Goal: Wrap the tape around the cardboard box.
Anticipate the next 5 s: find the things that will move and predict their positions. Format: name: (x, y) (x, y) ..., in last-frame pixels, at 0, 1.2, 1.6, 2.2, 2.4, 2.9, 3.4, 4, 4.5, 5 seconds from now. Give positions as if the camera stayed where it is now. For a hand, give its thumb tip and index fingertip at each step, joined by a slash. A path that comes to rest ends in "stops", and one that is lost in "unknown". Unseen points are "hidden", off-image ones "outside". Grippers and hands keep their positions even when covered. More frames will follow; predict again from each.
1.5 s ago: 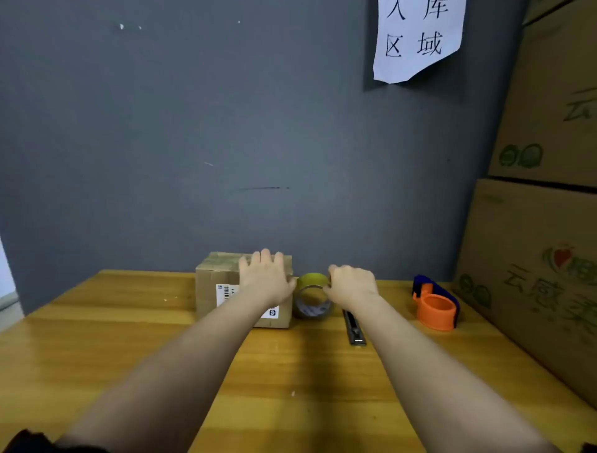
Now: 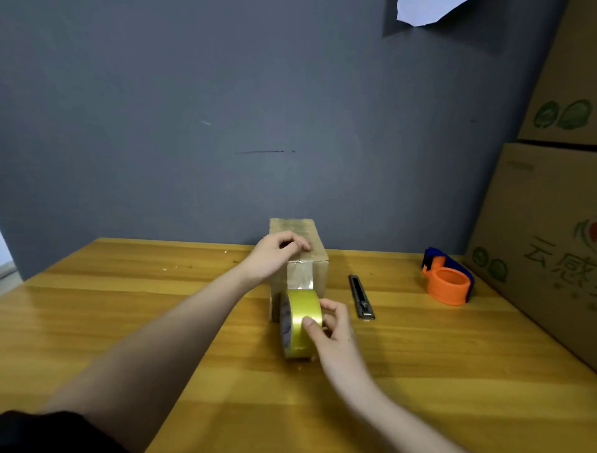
black and silver utility knife: (361, 297) (361, 297) (369, 304) (388, 302) (377, 311) (383, 314) (382, 316) (387, 311) (400, 311) (348, 296)
left hand: (302, 243)/(313, 251) (366, 290)/(376, 296) (358, 294)/(372, 295) (370, 309)/(372, 292) (368, 299)/(379, 294) (369, 299)/(380, 293) (371, 302)/(387, 299) (382, 309)/(394, 310) (390, 325)/(395, 298) (276, 286)/(274, 260)
right hand: (303, 317)/(310, 302) (382, 300)/(374, 299) (371, 304)/(370, 301) (391, 313)/(384, 300) (385, 322)/(372, 306) (391, 317)/(382, 324) (382, 320)/(376, 325) (388, 307)/(387, 335) (394, 301)/(386, 313) (346, 287)/(335, 301)

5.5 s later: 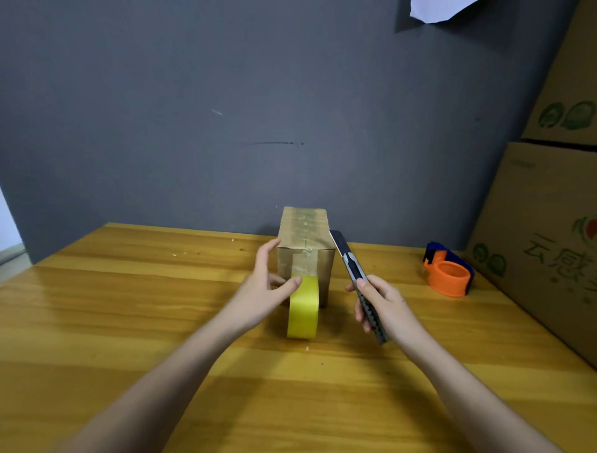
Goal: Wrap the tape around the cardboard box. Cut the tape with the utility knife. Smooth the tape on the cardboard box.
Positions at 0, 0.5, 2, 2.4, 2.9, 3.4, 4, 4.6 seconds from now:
yellowish tape roll: (303, 306) (305, 306) (303, 306) (343, 316) (389, 318) (390, 317) (395, 324) (395, 324)
black and silver utility knife: (360, 285) (340, 279) (354, 282) (407, 308) (424, 322) (429, 324) (444, 351) (444, 351)
left hand: (304, 274)/(281, 235) (309, 285)/(294, 235) (308, 287)/(287, 232) (350, 323)/(355, 276) (397, 375)/(410, 352) (416, 367)/(429, 344) (292, 250)/(302, 233) (286, 239)/(302, 236)
right hand: (356, 277)/(346, 290) (348, 293)/(348, 286) (380, 290)/(367, 277) (406, 310)/(402, 307) (433, 329)/(434, 324) (434, 330)/(443, 329) (311, 263)/(307, 279) (307, 258)/(296, 268)

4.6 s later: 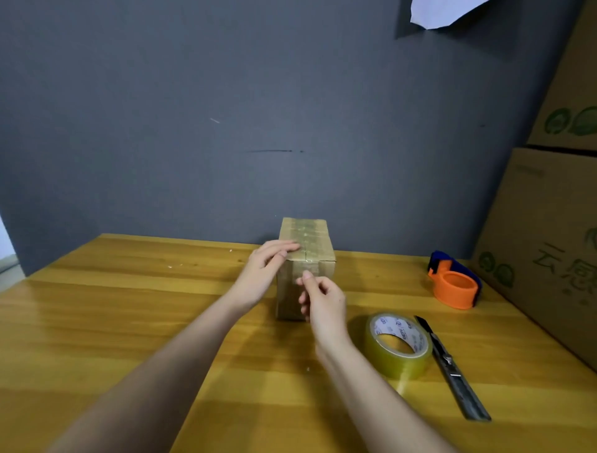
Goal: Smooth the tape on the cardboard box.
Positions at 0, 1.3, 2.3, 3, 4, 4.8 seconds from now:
left hand: (285, 251)/(301, 248) (307, 266)/(301, 248) (313, 287)/(302, 248) (304, 273)/(301, 246) (297, 269)/(301, 245) (307, 265)/(302, 246)
right hand: (307, 272)/(296, 283) (320, 256)/(335, 242) (311, 287)/(318, 247) (306, 275)/(320, 248) (301, 273)/(320, 249) (311, 266)/(318, 248)

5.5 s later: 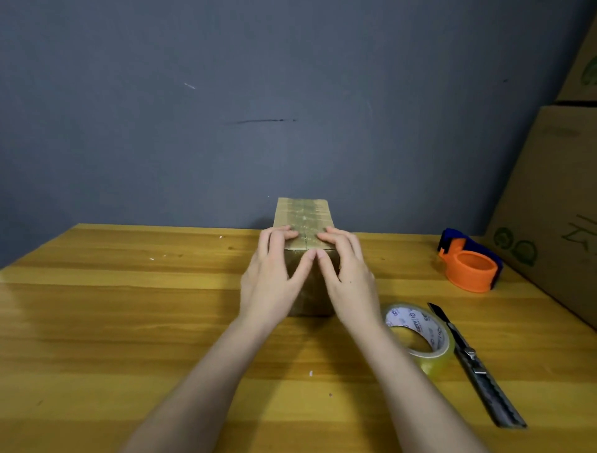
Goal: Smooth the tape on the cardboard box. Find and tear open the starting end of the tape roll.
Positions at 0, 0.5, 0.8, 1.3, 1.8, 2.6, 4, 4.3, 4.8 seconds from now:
small cardboard box: (305, 253) (306, 256) (305, 256) (297, 260) (297, 269) stops
yellowish tape roll: (419, 337) (419, 337) (419, 337) (419, 337) (419, 337) (404, 308) (401, 304) stops
left hand: (311, 250)/(297, 232) (313, 269)/(297, 231) (314, 286)/(297, 231) (295, 267)/(290, 232) (303, 284)/(282, 223) (430, 326)/(418, 313) (396, 304)/(426, 289) (390, 292)/(415, 282) (394, 301)/(420, 286)
right hand: (319, 249)/(318, 234) (314, 269)/(318, 230) (313, 297)/(318, 232) (300, 286)/(318, 232) (300, 292)/(329, 231) (427, 288)/(425, 269) (404, 315)/(420, 265) stops

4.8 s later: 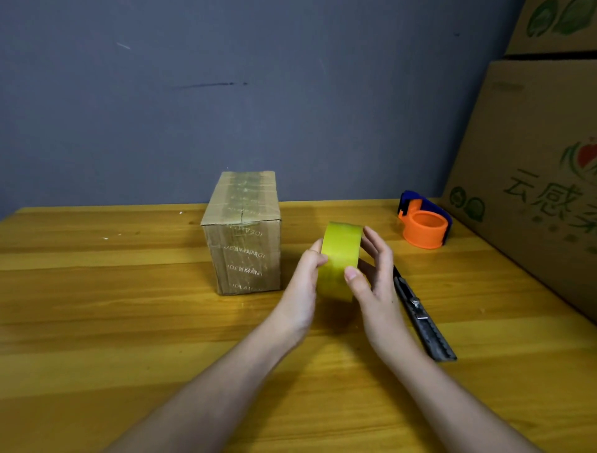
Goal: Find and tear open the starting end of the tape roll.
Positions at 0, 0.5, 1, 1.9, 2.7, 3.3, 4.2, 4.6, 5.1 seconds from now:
yellowish tape roll: (340, 260) (342, 258) (343, 259) (347, 256) (332, 266) (345, 266) (353, 276) (339, 263) (347, 293)
left hand: (334, 256)/(360, 240) (335, 258)/(358, 241) (333, 258)/(359, 244) (364, 287)/(356, 247) (358, 288)/(345, 253) (362, 289)/(351, 247) (363, 269)/(360, 276) (354, 262)/(345, 258) (358, 280)/(350, 292)
right hand: (345, 268)/(362, 224) (348, 266)/(363, 225) (350, 268)/(363, 225) (354, 257)/(365, 219) (351, 256)/(352, 256) (344, 265)/(344, 248) (377, 246)/(378, 248) (367, 247)/(366, 248) (377, 246)/(386, 247)

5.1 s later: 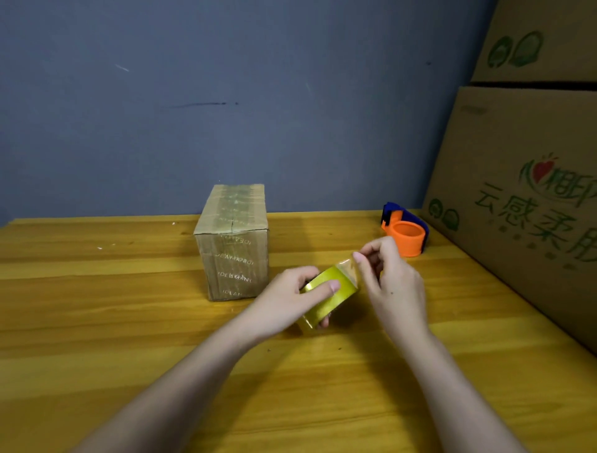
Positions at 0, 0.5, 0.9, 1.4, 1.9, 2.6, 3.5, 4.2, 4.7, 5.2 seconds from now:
yellowish tape roll: (327, 295) (308, 296) (305, 295) (315, 301) (311, 313) (305, 326) (303, 318) (308, 323) stops
left hand: (338, 284)/(331, 295) (330, 303)/(319, 284) (321, 275)/(312, 284) (328, 278)/(326, 289) (323, 278)/(321, 295) (323, 220)/(319, 224) (315, 205)/(312, 222) (312, 206)/(315, 226) (308, 205)/(310, 224) (305, 210)/(312, 227)
right hand: (354, 253)/(363, 253) (338, 249)/(347, 252) (334, 231)/(342, 228) (328, 203)/(337, 201) (318, 212)/(327, 206) (311, 204)/(314, 201) (328, 233)/(329, 233) (330, 230)/(334, 227) (328, 228)/(336, 216) (330, 229)/(340, 212)

